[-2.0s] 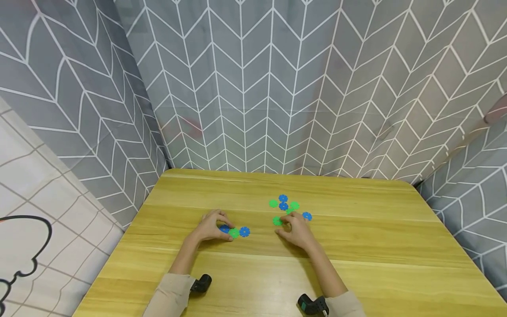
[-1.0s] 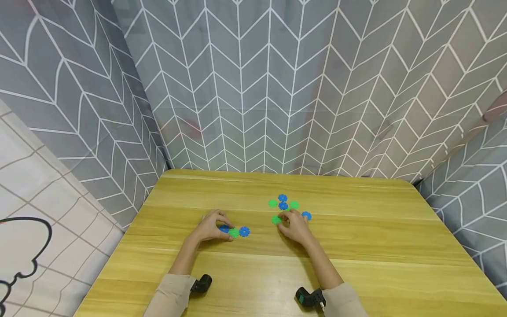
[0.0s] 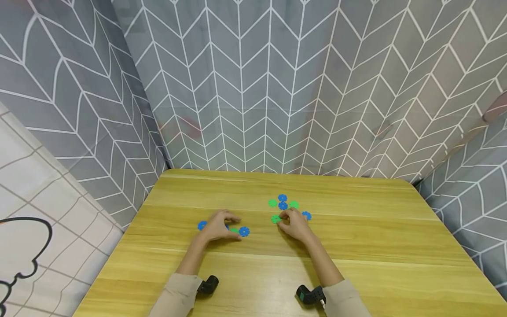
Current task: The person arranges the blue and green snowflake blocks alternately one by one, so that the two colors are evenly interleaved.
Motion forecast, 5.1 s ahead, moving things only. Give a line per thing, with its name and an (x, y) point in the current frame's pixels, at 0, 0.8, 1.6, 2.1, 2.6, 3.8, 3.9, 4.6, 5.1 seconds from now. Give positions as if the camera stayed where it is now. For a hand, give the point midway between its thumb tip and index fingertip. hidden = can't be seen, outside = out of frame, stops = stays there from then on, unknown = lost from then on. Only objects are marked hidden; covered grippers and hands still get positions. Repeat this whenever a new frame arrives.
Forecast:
green snowflake block: (276, 219) (276, 220) (277, 220) (277, 220) (268, 223) (256, 232) stops
right hand: (277, 223) (277, 223) (277, 224) (278, 225) (270, 227) (258, 235) stops

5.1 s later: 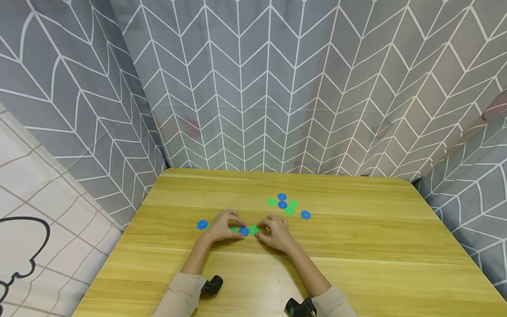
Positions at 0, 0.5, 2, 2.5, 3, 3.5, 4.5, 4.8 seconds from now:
right hand: (254, 234) (271, 225) (308, 220) stops

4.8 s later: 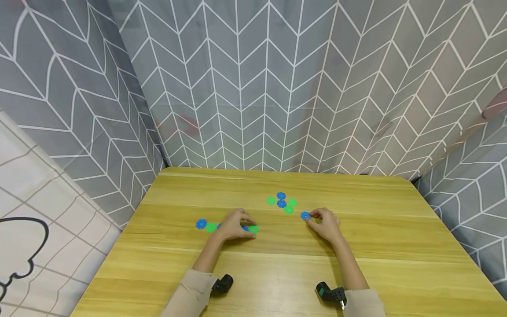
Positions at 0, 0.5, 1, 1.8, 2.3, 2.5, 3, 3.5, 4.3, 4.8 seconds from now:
blue snowflake block: (306, 216) (306, 216) (290, 217) (264, 226) stops
right hand: (308, 220) (308, 221) (292, 221) (265, 230) (264, 231) (265, 229) (286, 217) (290, 215) stops

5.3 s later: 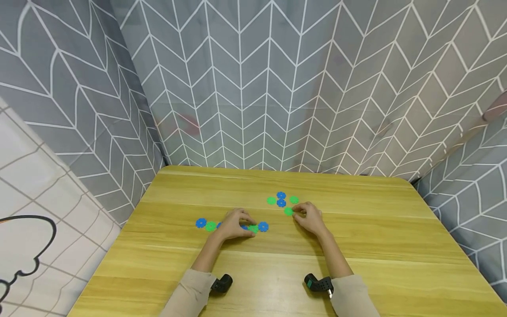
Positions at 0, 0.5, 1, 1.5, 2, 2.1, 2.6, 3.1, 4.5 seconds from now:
green snowflake block: (288, 211) (285, 213) (286, 212) (288, 212) (290, 213) (290, 213) (289, 213) (290, 213) (282, 220)
right hand: (292, 214) (290, 215) (287, 215) (291, 216) (292, 216) (292, 217) (292, 217) (292, 217) (284, 224)

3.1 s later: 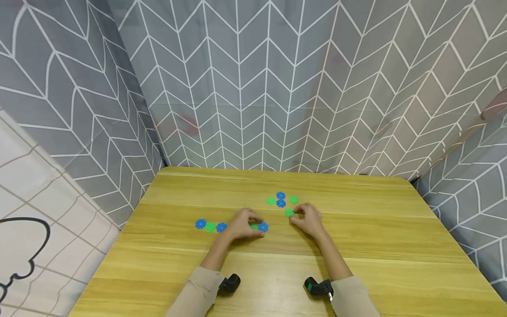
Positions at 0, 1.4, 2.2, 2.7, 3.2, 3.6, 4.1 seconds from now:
green snowflake block: (289, 213) (281, 221) (273, 227) stops
right hand: (291, 217) (284, 224) (275, 231) (275, 230) (283, 213) (282, 207) (280, 206)

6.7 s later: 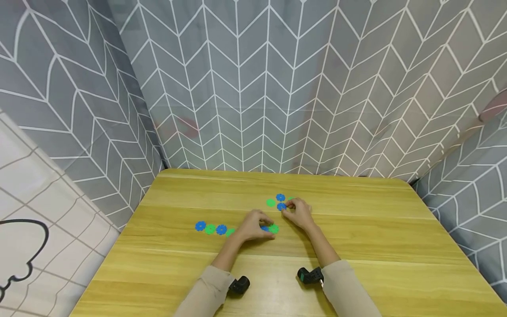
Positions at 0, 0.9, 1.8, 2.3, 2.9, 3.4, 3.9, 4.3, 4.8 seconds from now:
blue snowflake block: (282, 207) (283, 207) (286, 224) stops
right hand: (283, 211) (284, 211) (288, 228) (286, 230) (285, 231) (285, 231) (285, 231) (288, 224) (294, 205)

